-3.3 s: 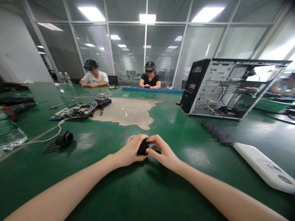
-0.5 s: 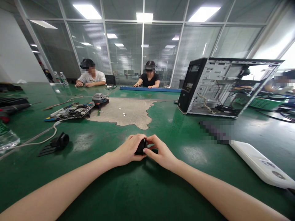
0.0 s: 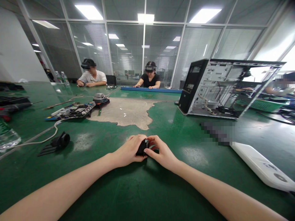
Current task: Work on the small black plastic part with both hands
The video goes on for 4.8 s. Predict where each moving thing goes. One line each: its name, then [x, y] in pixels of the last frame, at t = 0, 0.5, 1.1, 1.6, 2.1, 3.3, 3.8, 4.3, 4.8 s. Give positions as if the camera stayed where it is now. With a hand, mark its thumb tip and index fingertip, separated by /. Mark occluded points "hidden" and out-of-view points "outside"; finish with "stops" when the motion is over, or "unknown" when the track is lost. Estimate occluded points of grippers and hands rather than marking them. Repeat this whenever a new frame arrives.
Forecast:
right hand: [146, 150]/[146, 141] [147, 153]/[146, 145] [145, 148]/[147, 143] [144, 151]/[147, 146] [145, 147]/[145, 143] [146, 144]/[145, 141] [146, 150]/[148, 144] [146, 153]/[149, 144] [146, 147]/[148, 144]

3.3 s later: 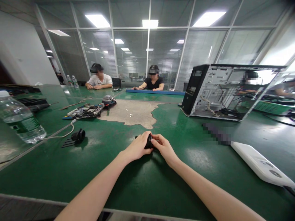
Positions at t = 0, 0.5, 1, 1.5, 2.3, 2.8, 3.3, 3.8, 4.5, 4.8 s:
right hand: [151, 140]/[150, 137] [151, 144]/[153, 140] [151, 147]/[154, 140] [152, 142]/[153, 140] [151, 146]/[154, 141] [151, 146]/[153, 141] [151, 145]/[153, 141] [151, 144]/[153, 139] [151, 146]/[153, 140] [152, 143]/[153, 140]

